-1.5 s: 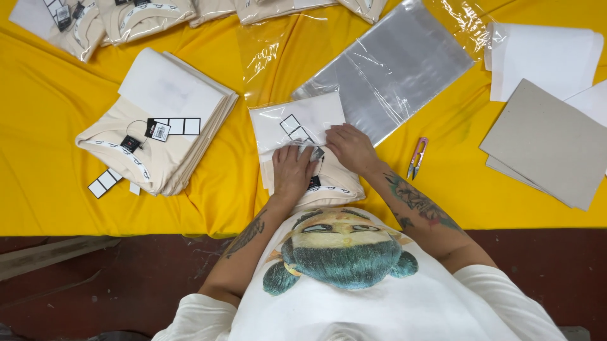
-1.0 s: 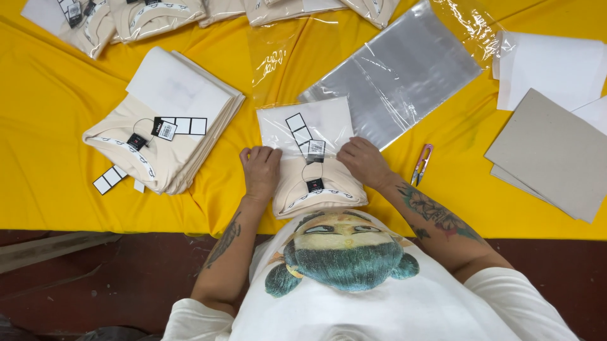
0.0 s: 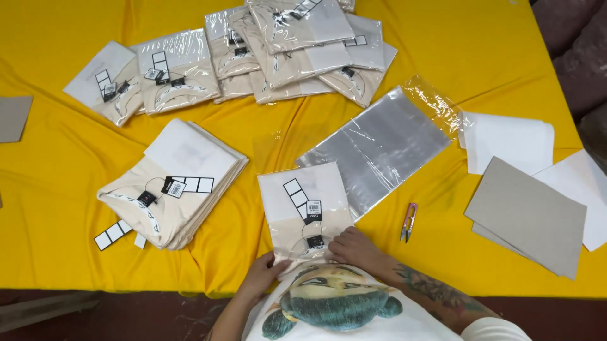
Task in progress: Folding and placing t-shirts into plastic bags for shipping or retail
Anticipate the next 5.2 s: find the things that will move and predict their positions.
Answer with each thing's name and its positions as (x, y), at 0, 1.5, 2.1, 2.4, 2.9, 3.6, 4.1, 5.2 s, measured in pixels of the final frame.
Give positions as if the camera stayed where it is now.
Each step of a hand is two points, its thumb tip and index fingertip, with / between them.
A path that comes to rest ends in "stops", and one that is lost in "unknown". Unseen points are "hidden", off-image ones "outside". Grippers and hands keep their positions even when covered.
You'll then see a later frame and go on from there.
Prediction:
folded cream t-shirt with tags: (305, 214) (317, 155) (304, 151) stops
clear plastic bag: (303, 197) (301, 176) (304, 170) (302, 169) stops
left hand: (290, 260)/(290, 258) (288, 157)/(285, 149) (298, 226)/(304, 218) (237, 230)/(243, 234) (267, 208)/(267, 212) (274, 236)/(276, 232) (277, 234)/(279, 232) (189, 337)/(196, 328)
right hand: (327, 257)/(333, 250) (257, 276)/(265, 276) (335, 246)/(335, 239) (330, 245)/(340, 242) (305, 213)/(302, 193) (303, 221)/(302, 195) (303, 223)/(301, 195) (325, 212)/(315, 202)

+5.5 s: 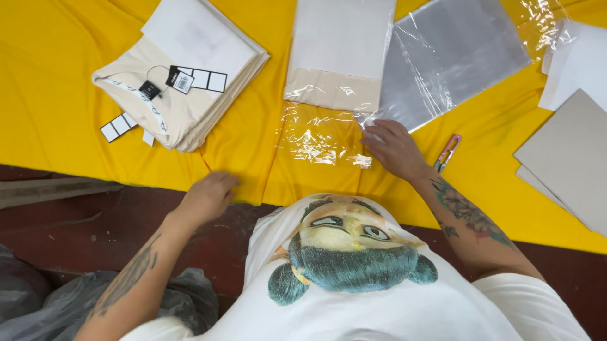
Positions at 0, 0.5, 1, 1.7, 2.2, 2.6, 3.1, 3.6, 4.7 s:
folded cream t-shirt with tags: (340, 52) (343, 54) (340, 57) (338, 71) (341, 70) (340, 72) (339, 76) (339, 69) outside
clear plastic bag: (336, 74) (339, 76) (338, 76) (338, 87) (341, 74) (340, 82) (339, 76) (340, 69) outside
left hand: (230, 193)/(237, 184) (357, 60)/(365, 40) (363, 39)/(369, 21) (287, 140)/(305, 133) (299, 110)/(303, 108) (298, 147)/(310, 132) (295, 108)/(299, 109) (293, 98)/(289, 103) (279, 58)/(276, 46)
right hand: (368, 148)/(361, 140) (376, 135)/(368, 125) (365, 125)/(359, 109) (384, 133)/(372, 128) (384, 107)/(382, 117) (387, 107)/(378, 119) (385, 102)/(384, 114) (381, 88)/(384, 102) (366, 46)/(350, 67)

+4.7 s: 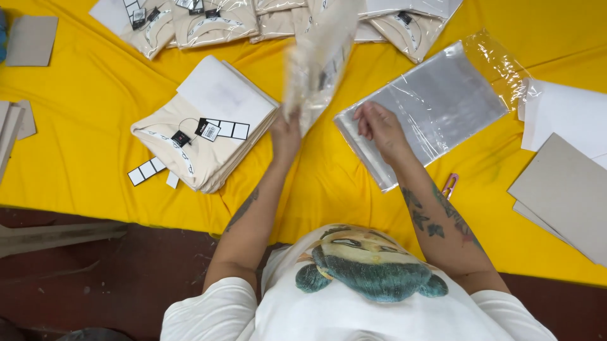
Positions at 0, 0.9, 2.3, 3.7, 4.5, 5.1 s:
folded cream t-shirt with tags: (318, 62) (245, 26) stops
clear plastic bag: (318, 62) (245, 26) stops
clear plastic bag: (422, 114) (420, 117) (362, 153) (335, 171) stops
left hand: (293, 111)/(290, 101) (356, 150)/(358, 143) (315, 173)/(315, 176) (242, 140)/(233, 123) (197, 69)/(190, 61) (190, 88)/(186, 84)
right hand: (368, 102)/(354, 118) (376, 153)/(377, 156) (320, 184)/(323, 179) (310, 188)/(315, 164) (272, 90)/(273, 100) (238, 103)/(248, 98)

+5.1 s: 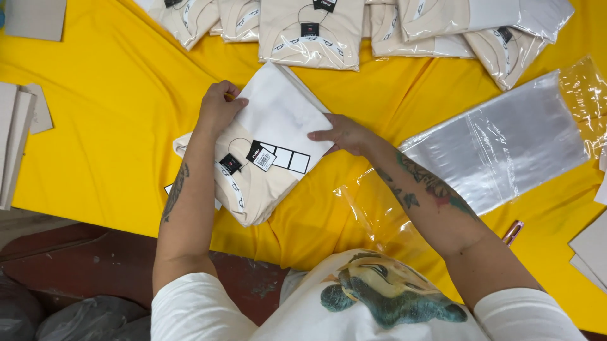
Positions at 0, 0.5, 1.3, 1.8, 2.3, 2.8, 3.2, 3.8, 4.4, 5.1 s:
folded cream t-shirt with tags: (261, 144) (312, 191) (323, 270) (366, 248) (357, 248) (361, 221) (400, 217) (404, 224) (401, 217) (402, 224)
clear plastic bag: (389, 204) (389, 204) (418, 178) (449, 167) (425, 181) (439, 168) (436, 145) (441, 148) (450, 147) (456, 155)
left hand: (243, 102)/(238, 95) (298, 147)/(291, 142) (303, 262)/(290, 236) (366, 216)/(368, 196) (369, 214)/(375, 198) (355, 191)/(358, 172) (372, 198)/(356, 180) (433, 167)/(434, 160) (441, 148)/(439, 142) (463, 194)/(480, 181)
right hand: (307, 134)/(310, 120) (364, 194)/(363, 181) (416, 227)/(408, 219) (468, 207)/(448, 185) (422, 225)/(410, 206) (426, 234)/(421, 215) (435, 193)/(434, 182) (455, 207)/(461, 199) (430, 192)/(433, 185) (439, 186)/(436, 176)

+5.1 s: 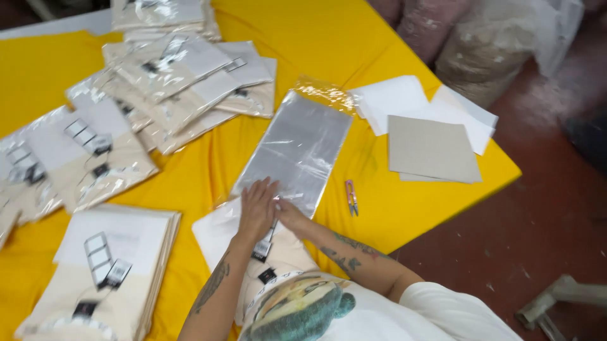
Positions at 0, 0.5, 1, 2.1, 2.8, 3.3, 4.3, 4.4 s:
clear plastic bag: (270, 175) (250, 173) (244, 175) (231, 180) (233, 182) (237, 188) (245, 198) (245, 193)
left hand: (273, 197)/(278, 181) (240, 215)/(244, 198) (221, 222)/(229, 206) (186, 243)/(190, 233) (193, 246)/(196, 246) (215, 257)/(219, 255) (215, 218)/(209, 210) (223, 223)/(218, 213)
right hand: (265, 204)/(268, 198) (269, 195)/(270, 188) (268, 185)/(273, 188) (266, 222)/(265, 209) (270, 233)/(273, 220) (273, 228)/(274, 215) (286, 234)/(281, 220) (287, 228)/(281, 219)

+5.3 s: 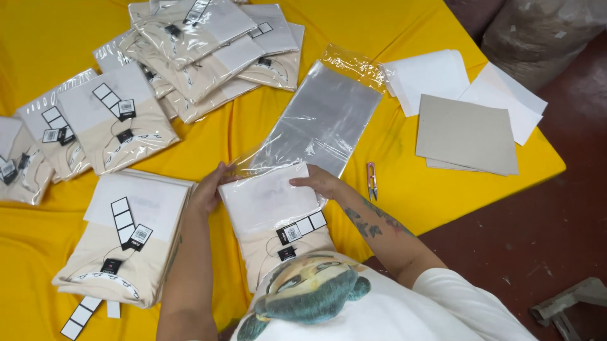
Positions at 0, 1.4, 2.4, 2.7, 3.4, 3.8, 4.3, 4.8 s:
folded cream t-shirt with tags: (277, 223) (281, 202) stops
clear plastic bag: (270, 161) (278, 145) (280, 152) (279, 149) stops
left hand: (223, 160)/(234, 164) (220, 218)/(218, 208) (252, 215)/(254, 199) (282, 214)/(278, 194) (263, 202)/(259, 192) (265, 208)/(263, 203) (255, 199)/(247, 188) (242, 188)/(236, 181)
right hand: (288, 182)/(288, 172) (309, 189)/(317, 184) (291, 192)/(292, 183) (294, 185)/(296, 183) (297, 172)/(297, 171) (292, 192)/(293, 172) (304, 162)/(302, 167) (292, 184)/(291, 182)

